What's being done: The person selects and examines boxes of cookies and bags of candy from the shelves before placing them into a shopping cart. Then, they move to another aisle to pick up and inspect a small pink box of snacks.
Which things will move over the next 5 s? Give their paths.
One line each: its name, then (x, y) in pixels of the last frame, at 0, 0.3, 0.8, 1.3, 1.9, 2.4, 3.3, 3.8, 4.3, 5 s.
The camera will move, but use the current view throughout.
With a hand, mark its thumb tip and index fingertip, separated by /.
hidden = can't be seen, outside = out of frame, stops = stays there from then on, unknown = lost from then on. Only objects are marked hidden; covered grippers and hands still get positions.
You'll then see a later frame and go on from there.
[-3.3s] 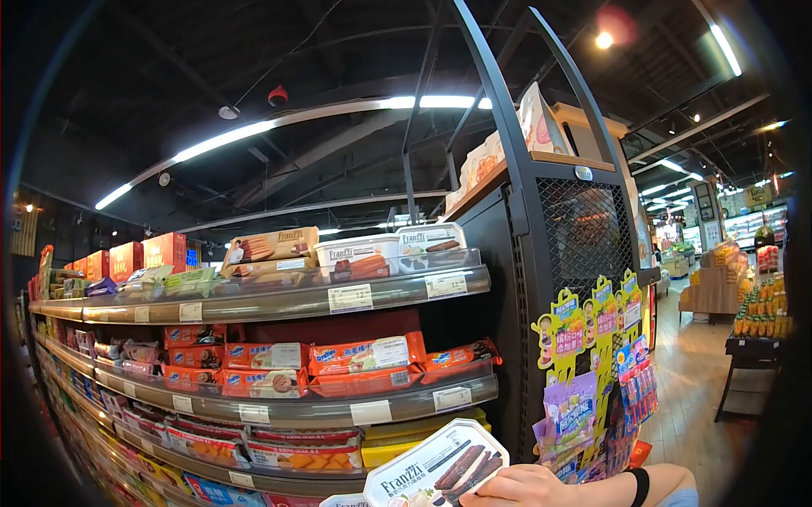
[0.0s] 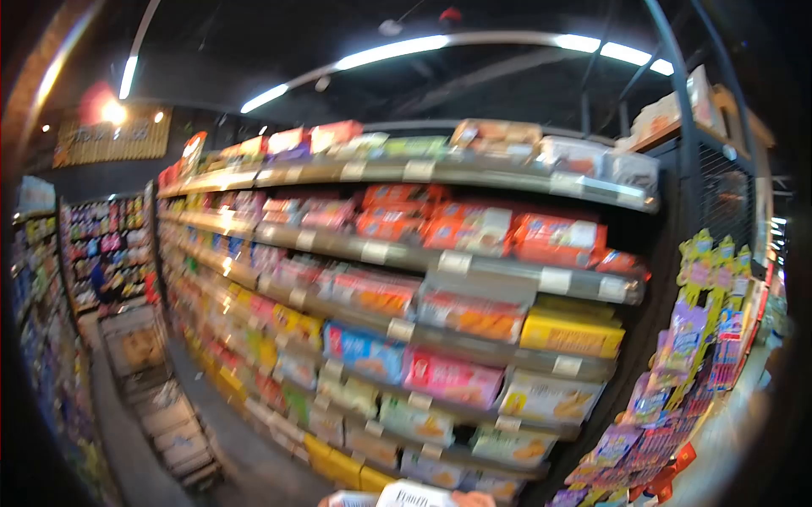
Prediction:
white Franzzi cookie box with brown chocolate cookies pictured: (355, 501) outside hidden hidden hidden hidden (62, 313) hidden hidden hidden
white Franzzi cookie box with dark cream-filled cookies pictured: (419, 498) outside outside hidden (54, 355) (48, 325) (66, 291) (82, 284) (92, 279) (106, 266)
left hand: (337, 506)/(345, 499) outside unknown
right hand: outside/(460, 496) outside outside (78, 447)/(63, 408) (61, 367)/(56, 340) (51, 337)/(49, 314) (69, 300)/(70, 283) (80, 283)/(84, 271) (93, 270)/(100, 267) (108, 261)/(107, 267)

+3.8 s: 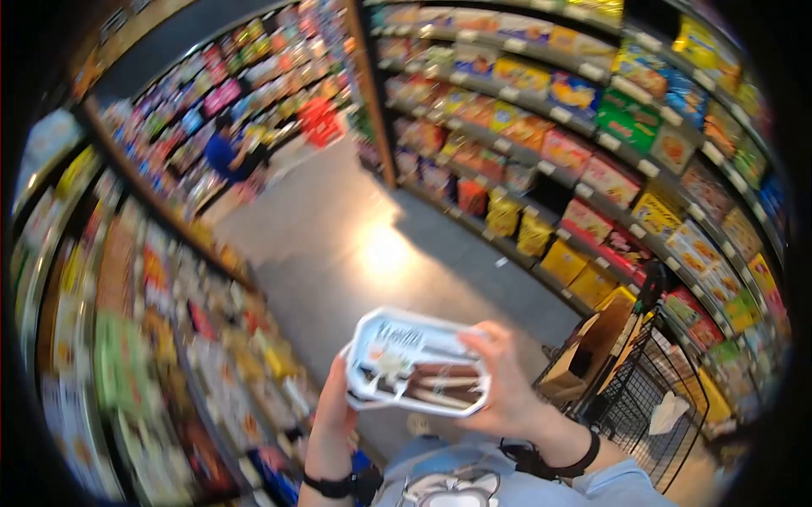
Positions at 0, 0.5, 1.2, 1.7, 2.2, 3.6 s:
white Franzzi cookie box with dark cream-filled cookies pictured: (419, 364) (316, 216) (284, 134) (279, 108) (264, 99) (251, 117)
left hand: (342, 356)/(362, 346) (360, 195)/(376, 198) (264, 139)/(273, 143) (266, 111)/(274, 114) (247, 105)/(252, 110) (219, 119)/(220, 124)
right hand: (453, 408)/(464, 336) (334, 198)/(348, 163) (290, 120)/(287, 135) (288, 98)/(287, 105) (268, 92)/(267, 100) (258, 114)/(257, 117)

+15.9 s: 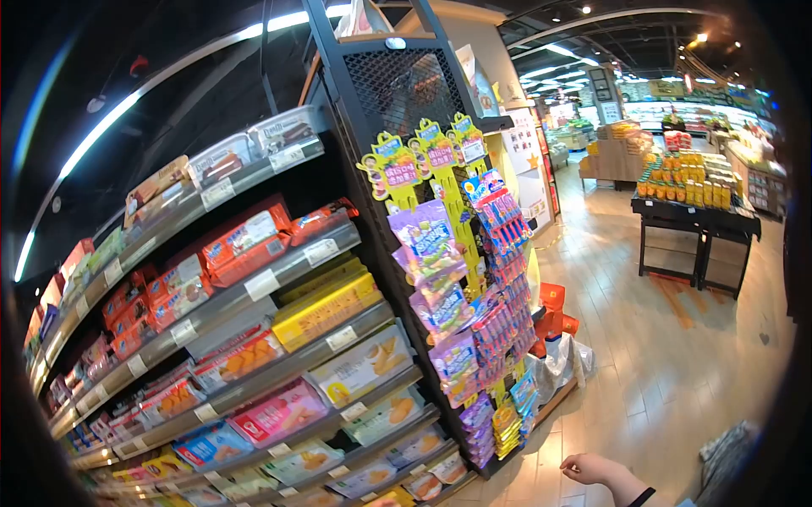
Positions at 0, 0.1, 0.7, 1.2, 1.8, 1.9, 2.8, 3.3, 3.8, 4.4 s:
purple Alpenliebe candy bag: (426, 238) (426, 238) (426, 238) (425, 241) (436, 240) (426, 267) (442, 309) (458, 301) (471, 304) (467, 304)
left hand: (409, 500)/(403, 496) (427, 476)/(425, 475) (453, 319)/(442, 306) (430, 277)/(410, 267) (463, 276)/(440, 250) (459, 285)/(429, 269) (459, 330)/(444, 323) (466, 333)/(446, 321) (473, 340)/(449, 327) (466, 338)/(442, 328)
right hand: (571, 465)/(569, 461) (588, 440)/(586, 437) (528, 330)/(517, 312) (460, 255)/(455, 247) (467, 267)/(465, 240) (471, 293)/(460, 266) (476, 316)/(467, 308) (487, 284)/(477, 282) stops

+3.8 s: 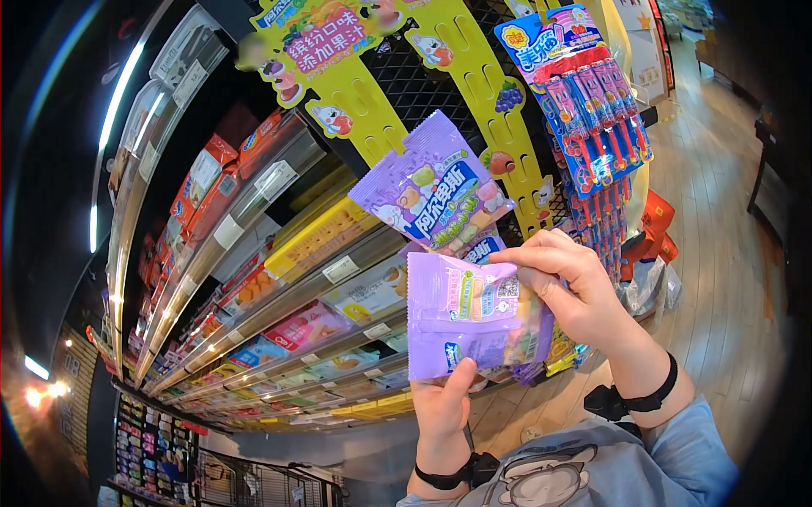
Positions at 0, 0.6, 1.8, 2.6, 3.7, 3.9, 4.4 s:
purple Alpenliebe candy bag: (476, 314) (473, 305) (459, 273) (461, 268) (394, 213) (374, 146) (379, 134)
left hand: (469, 364)/(440, 327) (460, 355)/(434, 320) (458, 349)/(435, 310) (454, 340)/(436, 302) (386, 280)/(389, 245) (348, 209)/(364, 173) (350, 184)/(380, 164)

